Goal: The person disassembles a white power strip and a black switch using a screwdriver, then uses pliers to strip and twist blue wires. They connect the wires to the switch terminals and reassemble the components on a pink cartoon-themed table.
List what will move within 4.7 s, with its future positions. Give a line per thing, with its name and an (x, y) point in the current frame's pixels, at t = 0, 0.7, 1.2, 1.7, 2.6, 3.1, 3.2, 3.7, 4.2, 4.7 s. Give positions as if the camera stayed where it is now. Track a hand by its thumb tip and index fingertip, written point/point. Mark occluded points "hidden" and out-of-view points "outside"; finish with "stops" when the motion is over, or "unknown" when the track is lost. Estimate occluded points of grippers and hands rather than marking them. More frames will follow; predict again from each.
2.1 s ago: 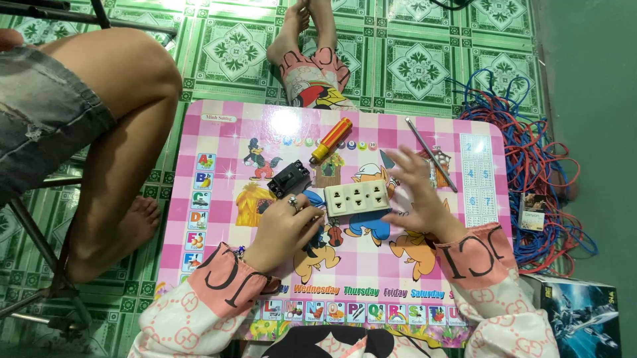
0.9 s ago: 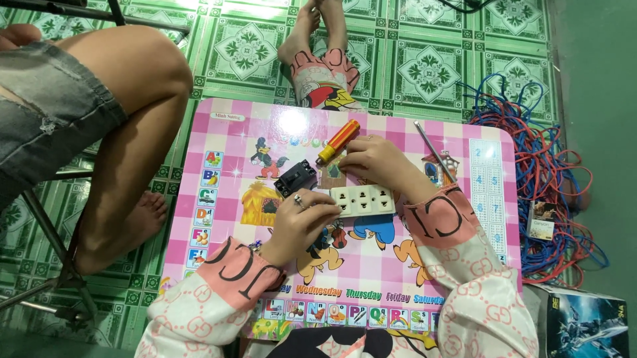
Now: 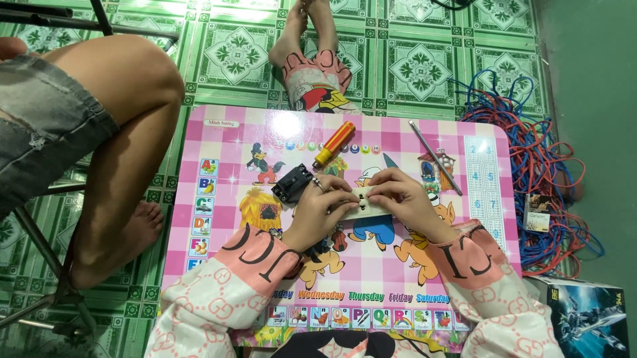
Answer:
left hand: (357, 202)/(356, 202) (355, 201)/(360, 193) (361, 204)/(363, 196) (361, 198)/(360, 197) (362, 196)/(357, 196) (367, 193)/(358, 192) (365, 192)/(357, 192) (349, 178)/(346, 178) (352, 203)/(349, 202) (358, 203)/(352, 200)
right hand: (369, 199)/(368, 197) (369, 194)/(367, 193) (373, 190)/(371, 189) (379, 184)/(377, 185) (368, 190)/(367, 189) (367, 192)/(369, 191) (369, 193)/(370, 192) (368, 201)/(370, 198) stops

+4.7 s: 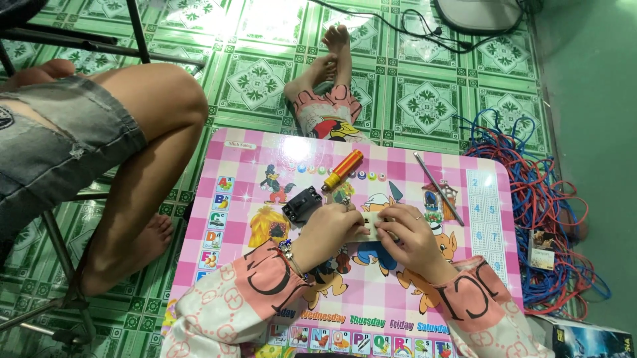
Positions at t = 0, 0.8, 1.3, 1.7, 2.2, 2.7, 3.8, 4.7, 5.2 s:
white power strip: (368, 227) (370, 227) (368, 228) (367, 227) (369, 222) (365, 225) (365, 239) stops
metal screwdriver shaft: (439, 188) (439, 188) (439, 188) (439, 188) (439, 188) (432, 181) (407, 198) (384, 219) (373, 219)
left hand: (363, 227)/(358, 225) (363, 223)/(364, 221) (363, 229)/(364, 226) (359, 229)/(359, 228) (362, 231)/(361, 224) (364, 242)/(359, 225) (366, 254)/(359, 233) (370, 261)/(359, 231) (357, 238)/(354, 237)
right hand: (376, 227)/(376, 226) (374, 225)/(375, 225) (373, 224)/(374, 221) (373, 225)/(374, 224) (375, 222)/(379, 221) (434, 202)/(448, 181) (376, 219)/(375, 220) (358, 230)/(365, 228) (355, 235)/(352, 233)

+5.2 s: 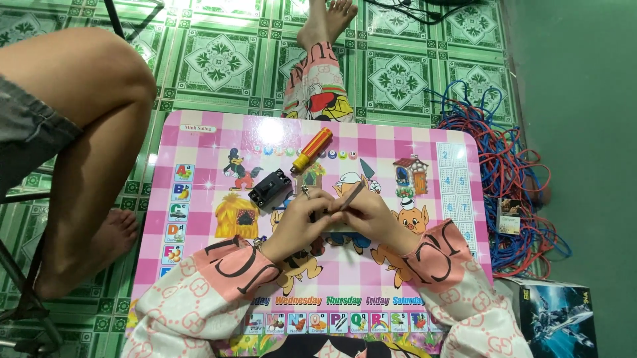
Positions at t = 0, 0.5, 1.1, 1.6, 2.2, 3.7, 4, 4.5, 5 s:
metal screwdriver shaft: (350, 197) (352, 195) (350, 187) (355, 194) (365, 205) (361, 195) (369, 195) (399, 192) (395, 189)
left hand: (335, 217)/(332, 216) (342, 240)/(343, 206) (348, 197)/(353, 194) (349, 203)/(378, 171) (366, 211)/(376, 200) (356, 199)/(364, 189) (360, 200)/(376, 189) (397, 193)/(407, 178) (393, 191)/(403, 176)
right hand: (333, 215)/(330, 212) (335, 214)/(338, 212) (337, 209)/(335, 210) (337, 215)/(338, 214) (337, 211)/(341, 212) (338, 215)/(334, 212) (343, 214)/(336, 209) (366, 202)/(355, 197) (369, 197)/(359, 191)

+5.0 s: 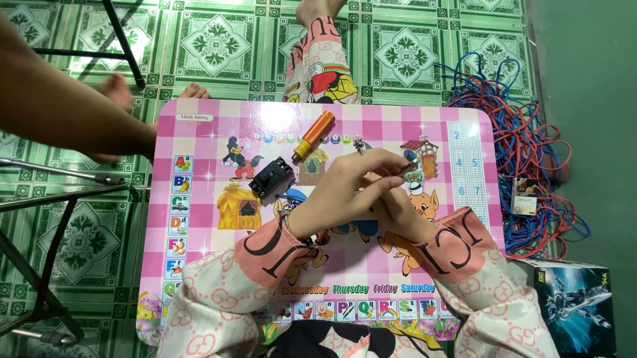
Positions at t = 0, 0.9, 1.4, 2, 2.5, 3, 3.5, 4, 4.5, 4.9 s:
left hand: (397, 179)/(408, 162) (400, 181)/(409, 164) (396, 179)/(404, 162) (392, 179)/(403, 165) (399, 187)/(412, 173) (396, 182)/(411, 166) (394, 180)/(407, 168) (392, 187)/(406, 177) (387, 188)/(410, 170) (394, 189)/(409, 178)
right hand: (374, 182)/(362, 176) (370, 186)/(357, 174) (366, 190)/(352, 176) (368, 191)/(355, 178) (388, 197)/(381, 190) (373, 196)/(367, 189) (366, 196)/(360, 192) (367, 196)/(366, 198) (366, 202)/(361, 199) (363, 193)/(362, 192)

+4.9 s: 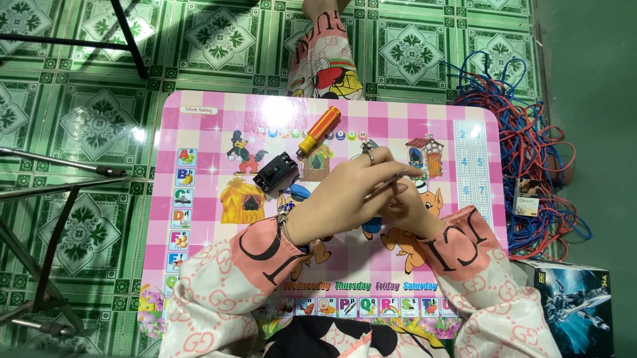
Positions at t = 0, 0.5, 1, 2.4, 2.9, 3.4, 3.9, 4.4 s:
metal screwdriver shaft: (404, 181) hidden hidden (405, 182) (401, 182) (397, 182) (410, 171) (421, 162)
left hand: (399, 187)/(415, 175) (386, 184)/(417, 141) (390, 188)/(420, 153) (390, 194)/(415, 173) (385, 190)/(416, 168) (393, 189)/(407, 174) (385, 188)/(411, 154) (331, 198)/(334, 169)
right hand: (367, 191)/(366, 190) (376, 194)/(370, 200) (375, 200)/(368, 195) (371, 197)/(369, 200) (374, 192)/(379, 195) (368, 199)/(370, 198) (377, 199)/(375, 199) (383, 190)/(386, 193)

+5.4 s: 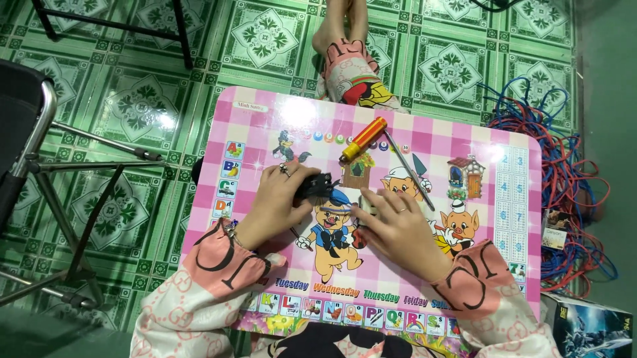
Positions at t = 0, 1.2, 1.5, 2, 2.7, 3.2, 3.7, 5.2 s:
white power strip: (383, 205) (397, 207) (398, 208) (414, 209) (427, 215) stops
black switch: (313, 187) (308, 194) (310, 197) (315, 209) (318, 214) (325, 224) (330, 226) (340, 230)
short blue wires: hidden (348, 206) (348, 208) (346, 214) (349, 217) (356, 226) (359, 230) (363, 227)
left hand: (306, 201)/(320, 170) (298, 201)/(317, 183) (300, 205)/(318, 187) (305, 217)/(323, 199) (308, 223)/(326, 205) (320, 232)/(333, 211) (327, 238)/(338, 216) (350, 243)/(355, 217)
right hand: (357, 226)/(350, 205) (367, 222)/(367, 212) (368, 225)/(367, 214) (356, 226)/(359, 213) (351, 221)/(356, 217) (359, 228)/(362, 227) (358, 236)/(360, 232) (366, 236)/(364, 228)

